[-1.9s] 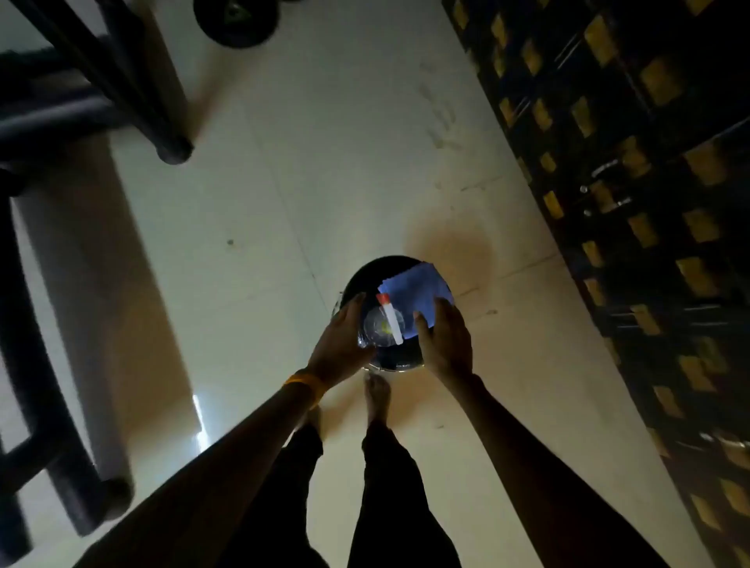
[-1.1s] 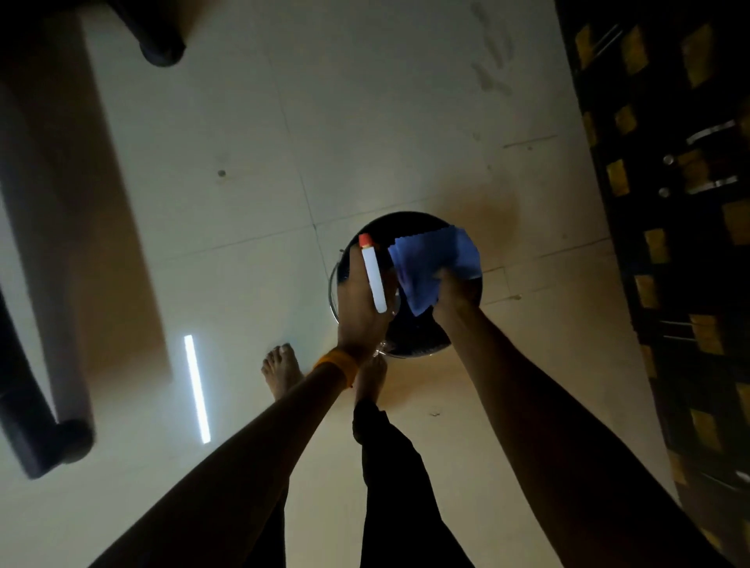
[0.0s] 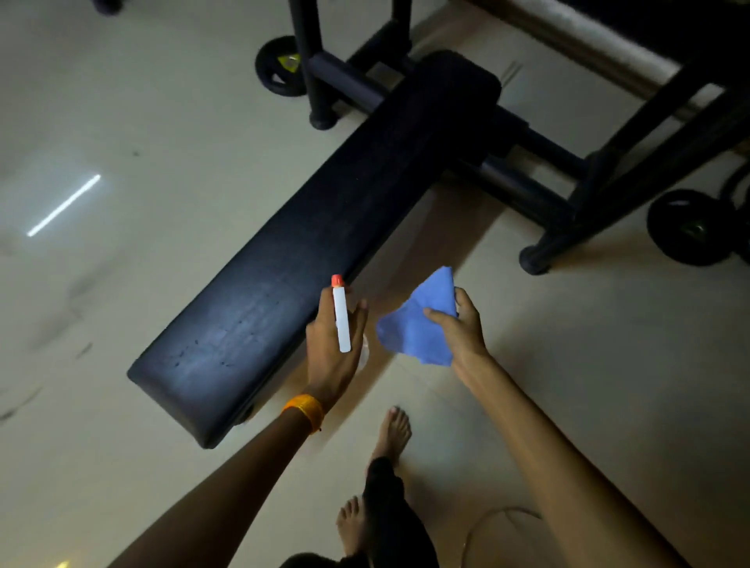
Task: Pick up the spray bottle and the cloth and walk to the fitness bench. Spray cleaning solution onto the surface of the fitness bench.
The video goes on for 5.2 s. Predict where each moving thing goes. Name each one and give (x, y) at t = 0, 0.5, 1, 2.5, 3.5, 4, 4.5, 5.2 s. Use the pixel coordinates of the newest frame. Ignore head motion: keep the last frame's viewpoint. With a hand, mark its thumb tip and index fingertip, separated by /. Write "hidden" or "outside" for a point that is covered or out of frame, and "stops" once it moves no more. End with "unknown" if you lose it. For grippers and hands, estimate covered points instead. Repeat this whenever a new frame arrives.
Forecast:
clear spray bottle with white and red trigger: (343, 324) (297, 222) (295, 194) (287, 365) (321, 345) (334, 322) (336, 286) (329, 214)
blue cleaning cloth: (420, 321) (352, 206) (357, 197) (355, 191) (355, 191) (355, 191) (355, 191) (365, 167)
left hand: (362, 299)/(352, 297) (303, 195)/(295, 197) (293, 164)/(286, 169) (242, 355)/(264, 362) (285, 319)/(302, 335) (305, 284)/(318, 305) (313, 243)/(321, 259) (321, 174)/(317, 183)
right hand: (425, 311)/(435, 302) (353, 194)/(353, 179) (374, 181)/(364, 167) (265, 324)/(231, 306) (299, 289)/(272, 256) (317, 271)/(294, 236) (325, 216)/(314, 200) (368, 153)/(372, 147)

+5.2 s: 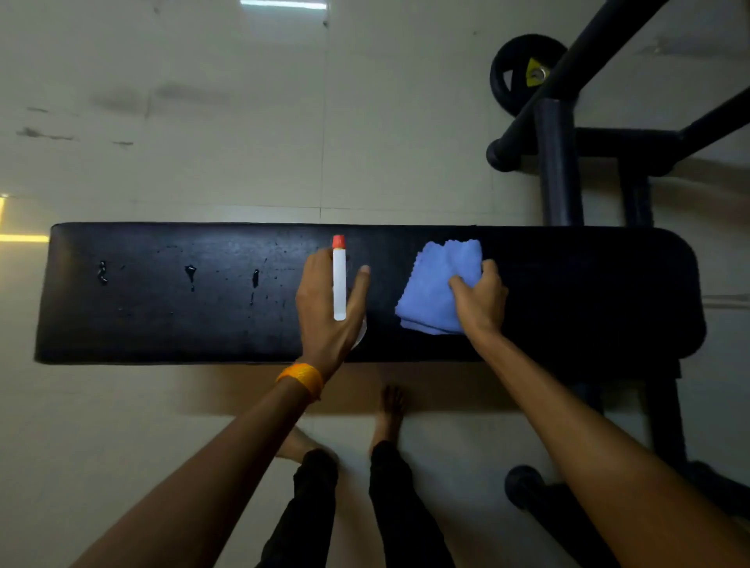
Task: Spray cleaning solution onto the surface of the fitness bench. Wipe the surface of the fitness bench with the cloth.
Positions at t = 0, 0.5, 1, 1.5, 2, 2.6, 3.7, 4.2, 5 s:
clear spray bottle with white and red trigger: (341, 299) (388, 272) (398, 280) stops
blue cleaning cloth: (438, 287) (464, 291) (425, 342) (228, 359) (168, 352) (216, 295) (186, 299) (185, 295) (150, 304)
left hand: (360, 268)/(349, 270) (419, 266)/(392, 227) (363, 367)/(347, 343) (196, 384)/(205, 367) (115, 310)/(133, 302) (175, 206)/(180, 165) (106, 289)/(73, 258) (107, 289)/(74, 258) (95, 291)/(61, 252)
right hand: (457, 279)/(468, 278) (476, 283)/(488, 280) (435, 330)/(450, 329) (212, 398)/(231, 337) (186, 385)/(200, 375) (258, 327)/(268, 314) (151, 303)/(163, 265) (148, 295)/(162, 270) (116, 312)/(131, 278)

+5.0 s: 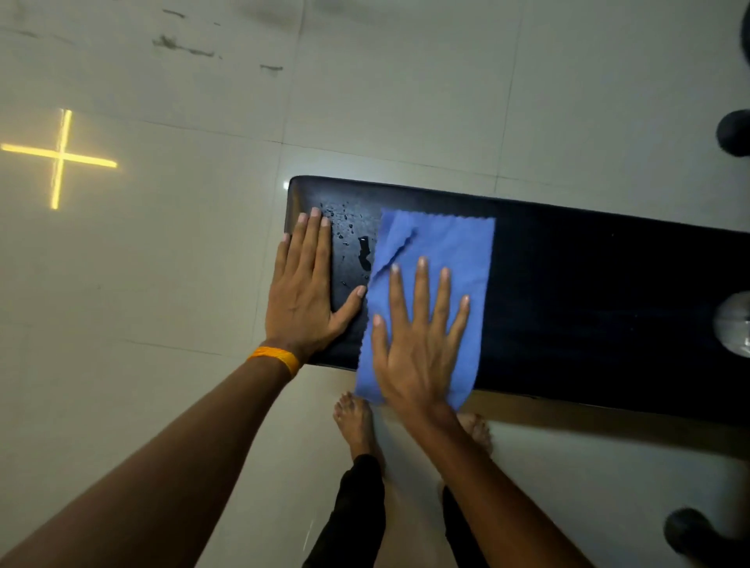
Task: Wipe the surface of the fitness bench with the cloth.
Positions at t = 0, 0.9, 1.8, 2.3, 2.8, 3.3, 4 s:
blue cleaning cloth: (428, 305) (456, 319) (441, 296) (432, 293) (441, 296) (392, 282) (331, 265)
left hand: (360, 278)/(318, 220) (361, 280)/(319, 220) (360, 280)/(319, 220) (359, 280)/(320, 219) (478, 291)/(464, 233) (453, 293)/(445, 239) (367, 234)/(360, 192)
right hand: (384, 310)/(407, 267) (415, 309)/(432, 275) (398, 298)/(418, 232) (391, 269)/(423, 212) (511, 272)/(525, 232) (494, 276)/(519, 232) (494, 277)/(521, 232)

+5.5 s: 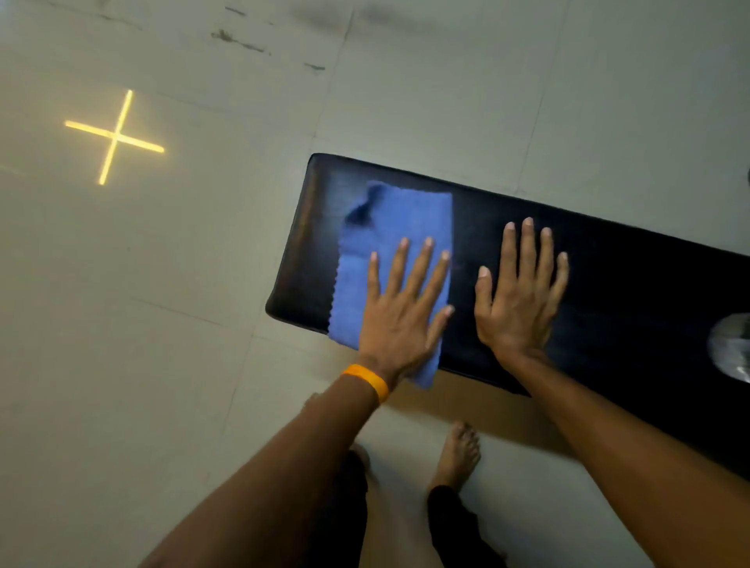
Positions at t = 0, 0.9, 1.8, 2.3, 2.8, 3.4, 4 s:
blue cleaning cloth: (393, 276) (360, 227) (474, 283) (517, 298) (630, 317) (616, 321) (651, 309)
left hand: (448, 304)/(438, 254) (413, 221)/(396, 176) (536, 275)/(526, 225) (511, 272)/(504, 235) (522, 249)/(519, 208) (524, 251)/(527, 206) (524, 251)/(528, 205)
right hand: (490, 268)/(521, 228) (490, 267)/(520, 227) (562, 317)/(592, 277) (547, 298)/(570, 258) (621, 258)/(664, 232) (574, 302)/(611, 266) (636, 261)/(666, 232)

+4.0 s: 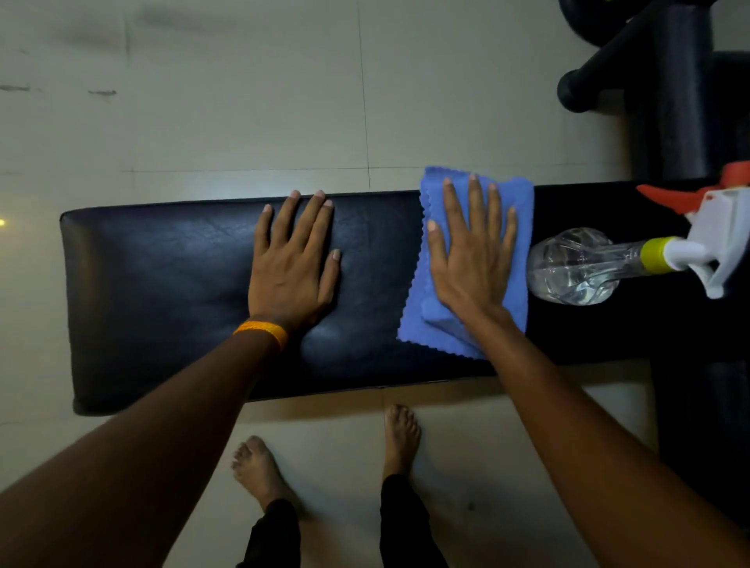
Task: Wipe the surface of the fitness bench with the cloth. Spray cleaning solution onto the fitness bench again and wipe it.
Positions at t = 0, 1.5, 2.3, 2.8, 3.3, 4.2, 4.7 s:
clear spray bottle with white and red trigger: (621, 261) (621, 261) (621, 261) (621, 261) (621, 261) (573, 237) (609, 327)
blue cleaning cloth: (469, 262) (443, 268) (352, 309) (316, 298) (432, 307) (454, 284) (454, 284)
left hand: (334, 247)/(322, 199) (183, 275)/(160, 238) (184, 282)/(158, 240) (188, 284)/(165, 242) (304, 316)/(294, 273) (500, 315)/(474, 279) (500, 295)/(485, 255)
right hand: (440, 222)/(458, 185) (409, 235)/(443, 207) (320, 324)/(317, 282) (291, 323)/(277, 280) (411, 308)/(413, 263) (647, 230)/(682, 231) (700, 311)/(726, 290)

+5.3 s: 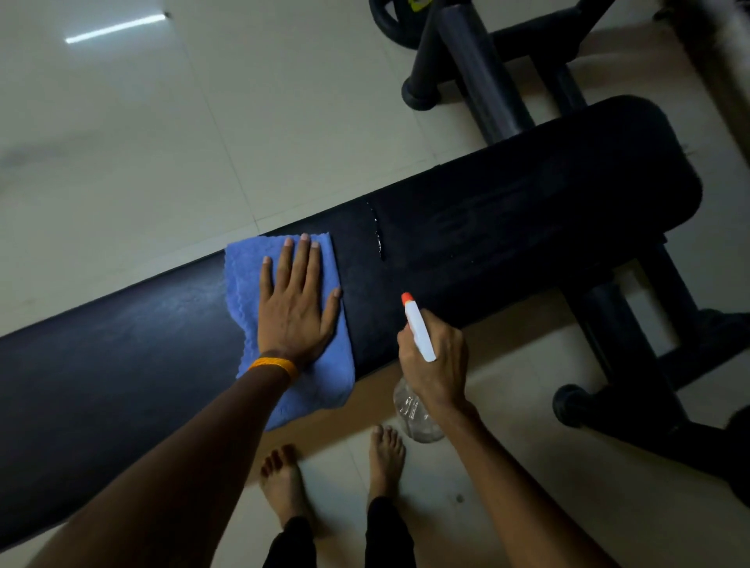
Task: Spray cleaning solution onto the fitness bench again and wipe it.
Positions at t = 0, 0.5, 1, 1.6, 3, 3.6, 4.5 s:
clear spray bottle with white and red trigger: (420, 375) (485, 371) (551, 335) (570, 330) (100, 366) stops
blue cleaning cloth: (291, 326) (291, 326) (291, 326) (291, 326) (291, 326) (291, 326) (428, 312)
left hand: (335, 289)/(308, 245) (426, 286)/(410, 241) (485, 249)/(463, 203) (485, 251)/(464, 202) (67, 429)/(42, 394) (86, 443)/(94, 440) (390, 306)/(410, 276)
right hand: (409, 329)/(408, 337) (494, 317)/(503, 335) (579, 278)/(577, 291) (611, 272)/(603, 266) (44, 356)/(33, 325) (242, 331)/(240, 292) (431, 328)/(427, 287)

